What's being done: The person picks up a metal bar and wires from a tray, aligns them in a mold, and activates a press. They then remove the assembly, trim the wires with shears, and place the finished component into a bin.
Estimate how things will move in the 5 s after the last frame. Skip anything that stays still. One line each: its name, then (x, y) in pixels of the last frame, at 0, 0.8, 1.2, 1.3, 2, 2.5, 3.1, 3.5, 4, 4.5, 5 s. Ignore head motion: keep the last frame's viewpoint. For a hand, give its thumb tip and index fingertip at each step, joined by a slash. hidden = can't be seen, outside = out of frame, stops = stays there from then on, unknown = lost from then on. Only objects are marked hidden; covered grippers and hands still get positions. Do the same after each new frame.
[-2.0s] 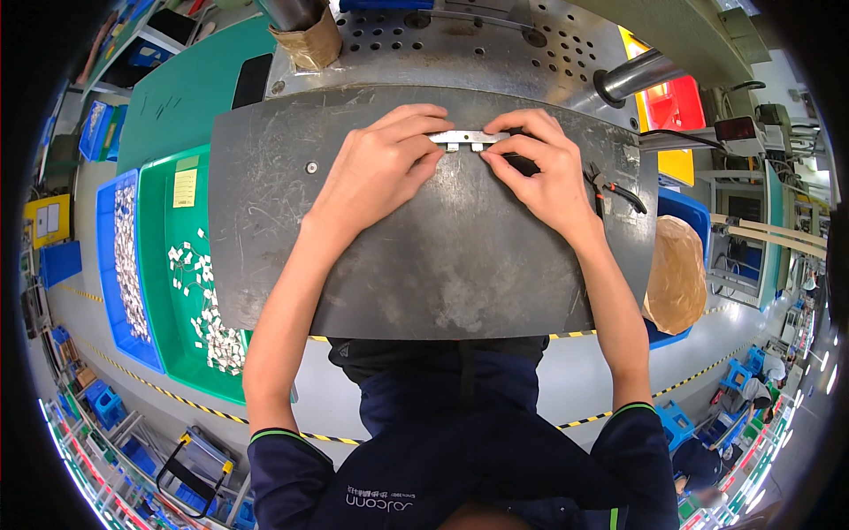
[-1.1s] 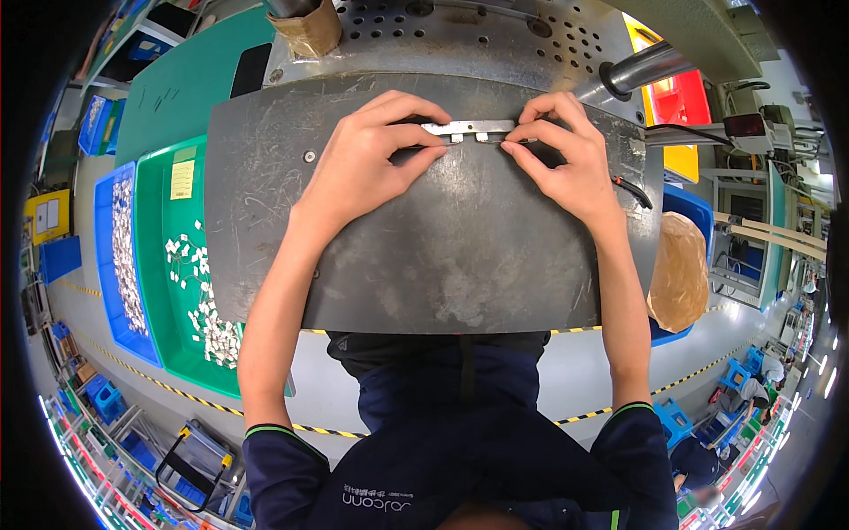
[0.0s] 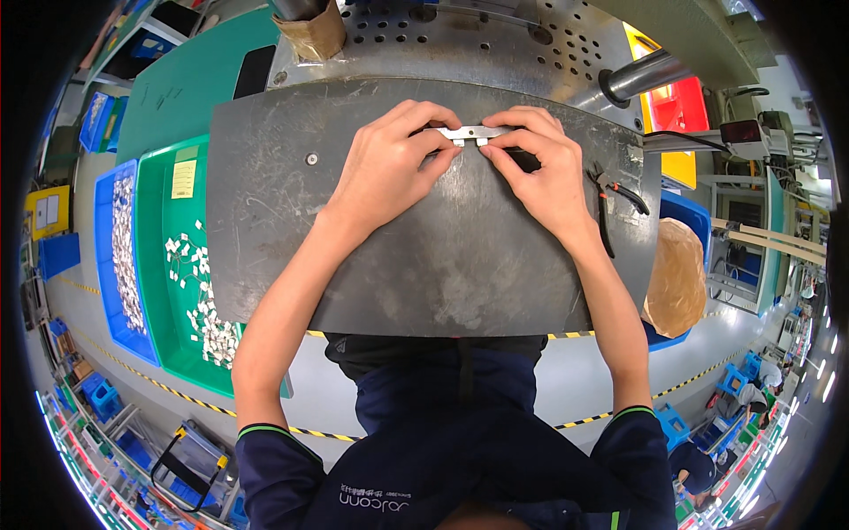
steel mold top block: hidden hidden hidden hidden hidden hidden hidden (495, 216) (510, 211) (589, 134) (590, 126)
steel mold base plate: hidden hidden hidden hidden hidden hidden hidden (486, 236) (471, 223) (468, 192) (468, 192)
wire with white connectors: (455, 144) (429, 151) (455, 146) (454, 146) (453, 146) (452, 131) (446, 129) (427, 136) stops
wire with white connectors: (484, 144) (509, 147) (484, 145) (483, 144) (483, 145) (502, 132) stops
wire with white connectors: hidden hidden hidden hidden hidden hidden hidden hidden hidden (507, 191) (489, 195)
left hand: (452, 150)/(444, 147) (414, 157)/(409, 149) (450, 157)/(449, 145) (449, 156)/(448, 143) (449, 152)/(446, 145) (451, 137)/(452, 115) (440, 129)/(443, 119) (440, 257)/(452, 199) (436, 246)/(447, 203) (437, 209)/(435, 166) (420, 195)/(431, 174)
right hand: (487, 151)/(492, 142) (520, 154)/(528, 143) (489, 152)/(492, 144) (487, 150)/(493, 141) (486, 152)/(493, 144) (482, 139)/(497, 96) outside (475, 237)/(496, 177) (495, 228)/(526, 167) (549, 159)/(556, 124) (501, 191)/(494, 169)

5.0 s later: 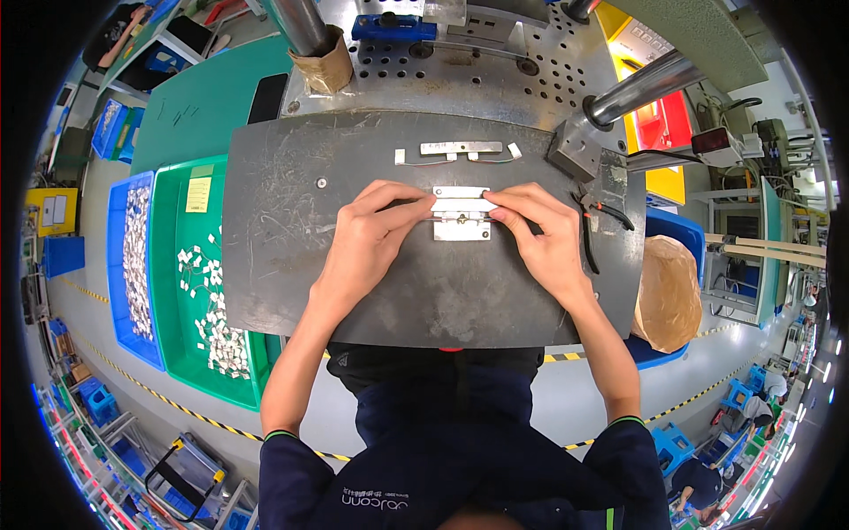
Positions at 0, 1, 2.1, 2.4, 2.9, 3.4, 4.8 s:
metal bar with center hole: (460, 147) (460, 147) (464, 204) (462, 206) (462, 203) (463, 202) hidden
plain metal bar: (463, 204) (454, 268) stops
steel mold top block: (576, 150) (576, 150) (576, 150) (576, 150) (576, 150) (576, 150) (533, 211)
black and orange cutters: (593, 217) (593, 217) (593, 217) (593, 217) (593, 217) (593, 217) (577, 261)
wire with white connectors: (424, 163) (424, 163) (442, 218) (423, 217) (426, 216) hidden (423, 222)
wire with white connectors: (496, 160) (496, 160) (485, 217) (487, 217) (491, 212) hidden hidden
wire with white connectors: (439, 216) (436, 275) (408, 280) stops
wire with white connectors: (483, 216) (471, 276) (490, 275) stops
left hand: (420, 216)/(429, 197) (417, 272)/(423, 260) (437, 224)/(449, 204) (436, 222)/(453, 201) (431, 208)/(449, 187) (442, 209)/(441, 191) (546, 245)/(534, 192)
right hand: (493, 213)/(487, 193) (487, 275)/(486, 262) (486, 229)/(479, 206) (492, 223)/(478, 201) (490, 212)/(482, 189) (471, 215)/(465, 190) (550, 278)/(542, 287)

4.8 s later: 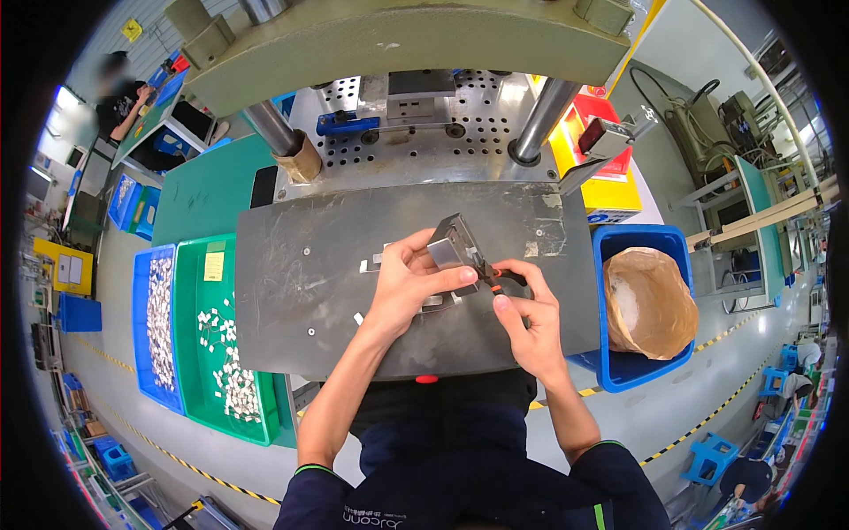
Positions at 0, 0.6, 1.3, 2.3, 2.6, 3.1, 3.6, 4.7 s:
steel mold top block: (455, 248) (436, 348) (431, 348) (419, 257) (419, 263) (420, 106) (424, 102) (419, 91)
steel mold base plate: (404, 263) (404, 263) (404, 263) (404, 263) (413, 276) (418, 117) (422, 112) (419, 104)
black and orange cutters: (494, 278) (639, 258) (521, 256) stops
left hand: (473, 274)/(462, 235) (442, 362)/(418, 328) (434, 372)/(434, 325) (418, 291)/(412, 229) (411, 292)/(407, 238) (424, 102)/(415, 72) (406, 234)/(413, 226) (405, 231)/(415, 224)
right hand: (491, 302)/(491, 313) (638, 272)/(630, 277) (508, 296)/(510, 275) (442, 288)/(419, 252) (439, 289)/(425, 243) (431, 102)/(444, 72) (424, 104)/(442, 85) (415, 68)/(423, 73)

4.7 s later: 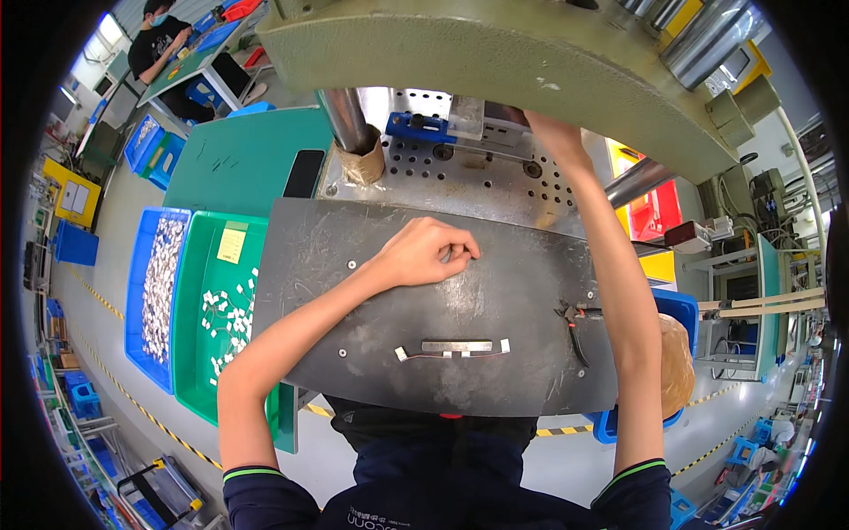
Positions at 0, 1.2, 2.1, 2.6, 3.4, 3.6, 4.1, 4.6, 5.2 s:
wire with white connectors: (422, 355) (422, 355) (441, 363) (441, 383) (463, 401) (465, 405) (472, 406) (303, 395) hidden
wire with white connectors: (488, 354) (488, 354) (487, 356) (501, 364) (504, 382) (504, 386) (490, 389) hidden hidden
left hand: (460, 262)/(470, 256) (350, 407)/(342, 403) (432, 355)/(431, 350) (431, 372)/(427, 371) (452, 379)/(465, 380) (455, 380)/(468, 379) (473, 393)/(477, 388) (336, 391)/(336, 377) (223, 304)/(217, 291)
right hand: (508, 90)/(512, 97) (542, 419)/(539, 432) (479, 357)/(481, 354) (494, 360)/(501, 360) (521, 369)/(512, 370) (518, 377)/(510, 372) (489, 392)/(490, 388) (456, 384)/(460, 384) (476, 364)/(478, 364)

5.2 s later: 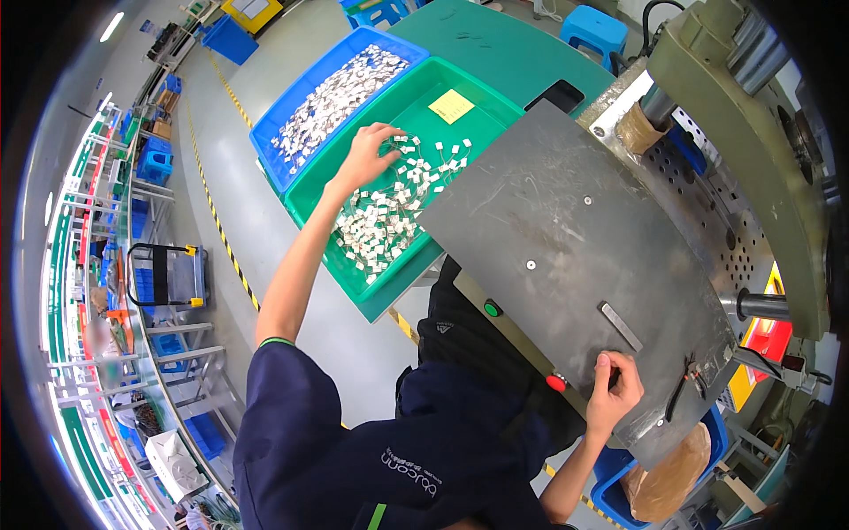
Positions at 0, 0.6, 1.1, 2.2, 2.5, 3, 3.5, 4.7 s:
wire with white connectors: hidden hidden (413, 133) (621, 376) (590, 370) (593, 362) (590, 354) (601, 345)
wire with white connectors: hidden hidden hidden (616, 280) (616, 280) (616, 280) (618, 265) (628, 329)
left hand: (400, 150)/(402, 136) (395, 137)/(394, 137) (412, 129)/(413, 116) (599, 314)/(612, 309) (584, 327)/(598, 320) (590, 329)/(593, 319) (591, 333)/(592, 324) (596, 317)/(598, 309)
right hand: (603, 354)/(604, 356) (603, 352)/(604, 355) (604, 356)/(605, 356) (634, 369)/(636, 358) (603, 353)/(606, 342) (609, 341)/(619, 345) (615, 267)/(635, 274) (628, 344)/(632, 333)

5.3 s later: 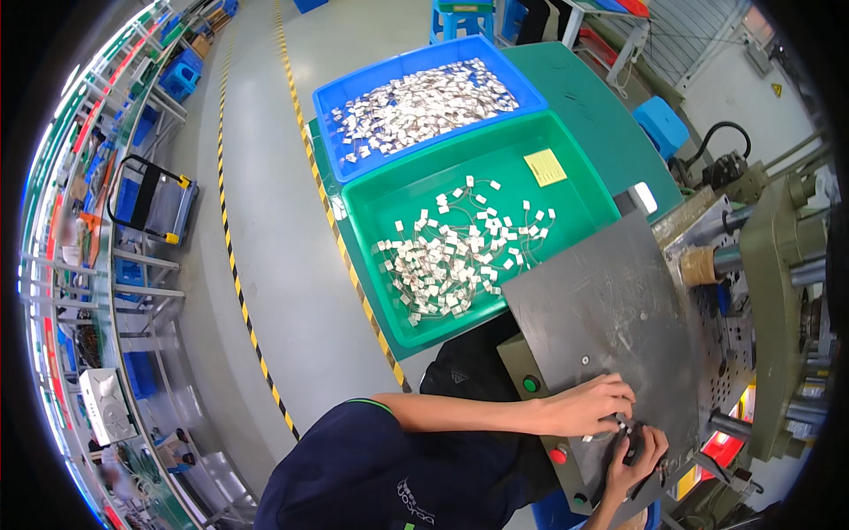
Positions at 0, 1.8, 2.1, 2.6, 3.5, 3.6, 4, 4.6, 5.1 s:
plain metal bar: (626, 427) (633, 439) (631, 440) (608, 422) (612, 415) (612, 413) (614, 415) (615, 411) (662, 375)
wire with white connectors: (604, 433) hidden hidden (584, 434) (590, 429) (590, 428) (590, 429) (601, 414) (655, 374)
wire with white connectors: hidden hidden hidden (620, 438) (623, 441) (622, 440) (621, 443) (622, 429) (668, 392)
left hand: (616, 424)/(624, 412) (456, 142)/(450, 140) (453, 140)/(435, 135) (493, 230)/(499, 225) (422, 102)/(427, 92) (420, 99)/(425, 89) (584, 337)/(581, 326) (593, 412)/(601, 408) (648, 373)/(654, 367)
right hand: (630, 436)/(643, 428) (639, 436)/(646, 434) (632, 440)/(643, 436) (607, 434)/(626, 422) (606, 429)/(630, 418) (605, 428)/(628, 420) (606, 430)/(621, 434) (606, 426)/(615, 426) (655, 390)/(660, 389)

